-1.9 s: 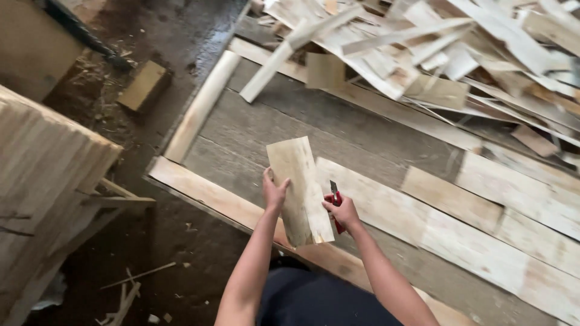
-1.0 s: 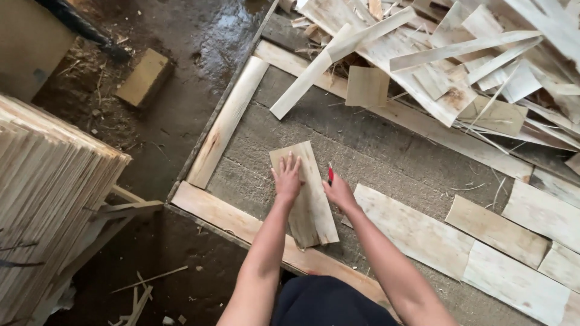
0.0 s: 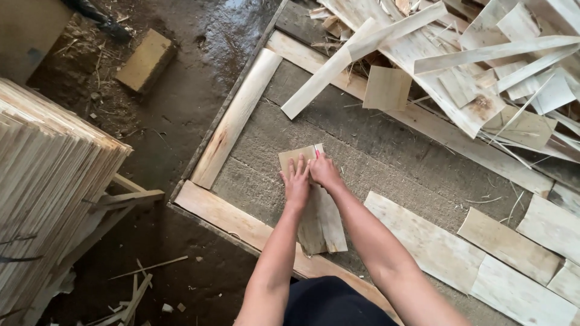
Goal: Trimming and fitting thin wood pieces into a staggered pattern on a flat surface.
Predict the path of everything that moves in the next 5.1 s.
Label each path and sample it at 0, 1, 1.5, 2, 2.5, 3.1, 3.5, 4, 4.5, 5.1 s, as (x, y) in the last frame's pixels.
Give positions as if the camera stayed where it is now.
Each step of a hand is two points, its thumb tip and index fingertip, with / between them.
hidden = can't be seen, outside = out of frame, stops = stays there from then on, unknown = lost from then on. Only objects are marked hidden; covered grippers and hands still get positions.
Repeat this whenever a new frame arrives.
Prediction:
red utility knife: (318, 160) (321, 177) (324, 187) (326, 197) (328, 198) (332, 211) (335, 221) (336, 229) (340, 244) (345, 260)
left hand: (311, 187)/(309, 163) (304, 180)/(310, 163) (312, 189)/(309, 163) (311, 191)/(309, 166) (318, 201)/(317, 181) (320, 203)/(318, 180) (322, 208)/(319, 185) (324, 217)/(322, 192) stops
right hand: (313, 161)/(320, 162) (317, 179)/(325, 179) (321, 190)/(327, 190) (322, 201)/(326, 201) (324, 201)/(329, 202) (328, 215)/(333, 214) (328, 227)/(334, 226) (333, 235)/(339, 231) (337, 250)/(343, 247) (339, 267)/(344, 264)

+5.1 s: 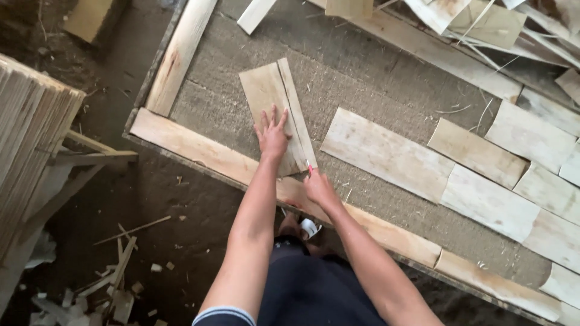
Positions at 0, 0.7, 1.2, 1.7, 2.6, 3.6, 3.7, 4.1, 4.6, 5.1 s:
pale rectangular wood veneer sheet: (274, 119) (277, 119) (275, 118) (275, 117) (311, 113) (446, 205) (455, 216) (457, 231) (477, 246) (522, 264)
red utility knife: (311, 172) (327, 145) (318, 127) (333, 117) (349, 171) (498, 234) (502, 242) (518, 265) (546, 281) outside
narrow wood veneer strip: (297, 112) (297, 112) (303, 109) (342, 1) stops
left hand: (291, 137)/(286, 110) (276, 134)/(266, 119) (278, 134)/(255, 120) (279, 138)/(257, 123) (319, 150)/(312, 142) (400, 173)/(392, 170) (410, 180)/(398, 168) (405, 204)/(403, 184) (417, 221)/(417, 203) (460, 243)/(459, 227)
right hand: (304, 177)/(311, 178) (318, 152)/(325, 151) (309, 135)/(317, 135) (318, 136)/(326, 132) (329, 171)/(337, 166) (481, 236)/(486, 228) (487, 245)/(490, 234) (507, 251)/(504, 253) (531, 266)/(534, 271) (578, 281)/(578, 282)

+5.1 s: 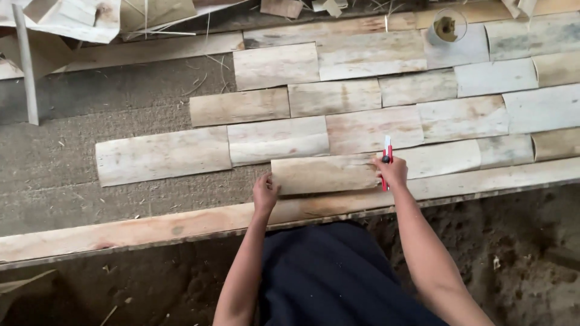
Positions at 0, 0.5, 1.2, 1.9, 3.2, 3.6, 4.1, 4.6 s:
pale rectangular wood veneer sheet: (326, 174) (336, 175) (337, 173) (279, 174) (121, 106) stops
red utility knife: (387, 163) (394, 161) (395, 160) (331, 143) (169, 121) (129, 92) stops
left hand: (280, 187)/(271, 174) (289, 190)/(280, 176) (290, 190)/(281, 175) (241, 187)/(221, 169) (123, 128)/(108, 94) (126, 110)/(121, 90) stops
right hand: (373, 160)/(378, 161) (382, 160)/(385, 160) (382, 159)/(385, 159) (316, 145)/(321, 144) (155, 123)/(160, 126) (121, 94)/(138, 98) stops

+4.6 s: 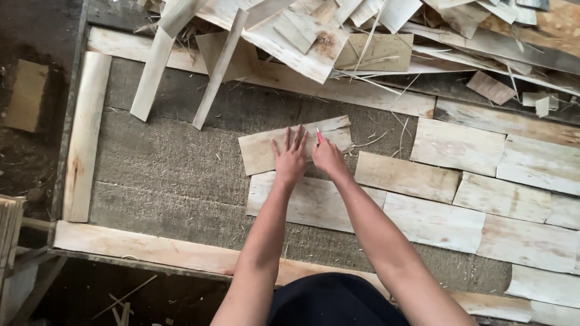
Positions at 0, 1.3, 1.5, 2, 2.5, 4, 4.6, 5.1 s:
pale rectangular wood veneer sheet: (295, 145) (295, 145) (295, 145) (295, 145) (295, 145) (224, 229) (170, 195) (168, 190)
red utility knife: (321, 143) (330, 181) (335, 164) (243, 92) (229, 82) (377, 231) (269, 225) (215, 202)
narrow wood veneer strip: (220, 70) (220, 70) (220, 70) (220, 70) (216, 65) (363, 216) (252, 210) (197, 198)
left hand: (306, 157)/(307, 132) (309, 154)/(308, 131) (306, 156)/(308, 132) (302, 157)/(306, 141) (299, 151)/(297, 134) (247, 240)/(227, 210) (184, 215)/(182, 182) (180, 195)/(174, 176)
right hand: (315, 145)/(322, 149) (323, 186)/(324, 196) (327, 169)/(329, 180) (233, 101)/(231, 100) (212, 81)/(219, 86) (362, 225)/(367, 223) (252, 222)/(258, 217) (200, 202)/(205, 198)

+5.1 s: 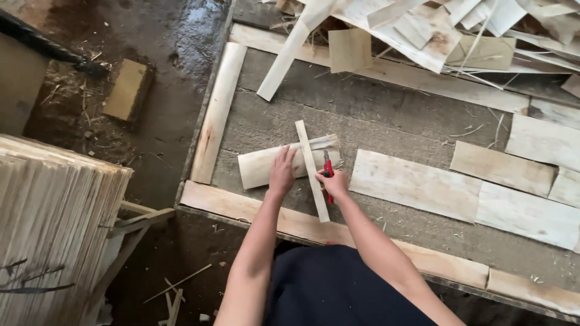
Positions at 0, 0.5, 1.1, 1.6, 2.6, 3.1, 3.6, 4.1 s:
red utility knife: (328, 176) (324, 174) (322, 175) (322, 174) (322, 175) (323, 174) (326, 168) (314, 155)
left hand: (298, 167)/(296, 149) (309, 172)/(305, 147) stops
right hand: (315, 175)/(318, 172) (312, 176)/(313, 173) (312, 178)/(313, 174) (311, 178)/(312, 174) (312, 179)/(313, 175) (311, 178)/(313, 175) (318, 174)/(320, 175) (307, 160)/(314, 160)

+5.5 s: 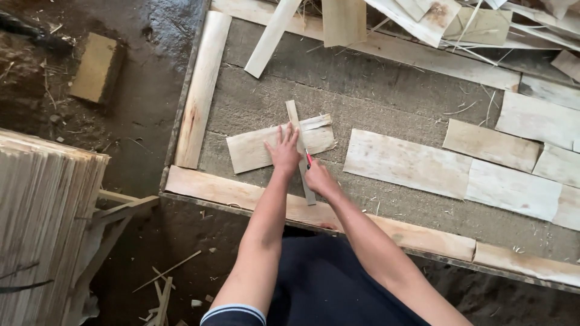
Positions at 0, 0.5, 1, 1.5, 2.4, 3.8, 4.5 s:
pale rectangular wood veneer sheet: (281, 144) (281, 144) (281, 144) (281, 144) (281, 144) (291, 143) (313, 158)
red utility knife: (310, 163) (318, 165) (306, 131) (304, 135) (311, 162) (353, 125) (360, 134)
narrow wood veneer strip: (301, 153) (301, 153) (302, 154) (302, 154) (302, 153) (366, 112) (366, 112)
left hand: (301, 158)/(298, 130) (300, 157)/(297, 130) (301, 158)/(299, 130) (298, 157)/(299, 130) (302, 156)/(298, 130) (303, 168)/(305, 124) (329, 185)/(337, 135)
right hand: (308, 171)/(314, 167) (308, 168)/(315, 176) (295, 138)/(304, 144) (293, 139)/(303, 144) (307, 165)/(315, 168) (328, 125)/(341, 130) (352, 129)/(355, 142)

